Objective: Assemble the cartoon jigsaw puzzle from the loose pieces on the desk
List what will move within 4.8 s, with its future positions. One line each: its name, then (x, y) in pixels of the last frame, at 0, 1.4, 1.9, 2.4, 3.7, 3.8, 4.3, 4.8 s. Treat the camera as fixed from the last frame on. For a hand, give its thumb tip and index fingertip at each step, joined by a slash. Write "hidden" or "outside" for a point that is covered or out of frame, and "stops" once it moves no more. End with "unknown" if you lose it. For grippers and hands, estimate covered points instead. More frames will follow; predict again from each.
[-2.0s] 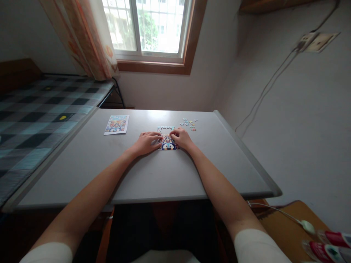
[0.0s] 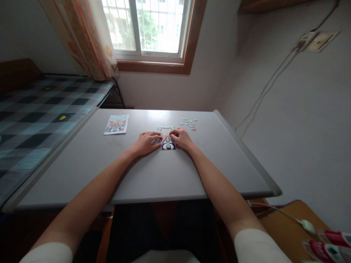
small orange-red jigsaw piece: (194, 130) (194, 130) (194, 130) hidden (191, 131) (190, 131) (176, 129) (172, 133)
right hand: (171, 135)/(169, 135) (172, 135)/(169, 135) (173, 134)/(170, 134) (193, 125)/(190, 123) (192, 132)/(193, 132) (191, 132)/(193, 132) (177, 130)/(177, 130) (173, 133)/(173, 134)

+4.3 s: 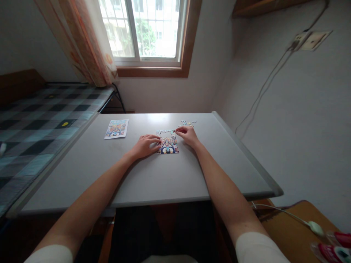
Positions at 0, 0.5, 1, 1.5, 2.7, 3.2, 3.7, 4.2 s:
small orange-red jigsaw piece: (174, 131) (171, 135) (170, 136) (169, 136) (168, 137) stops
right hand: (176, 133)/(176, 132) (172, 136)/(171, 136) (171, 137)/(170, 137) (171, 136)/(168, 137) (170, 137)/(166, 136) stops

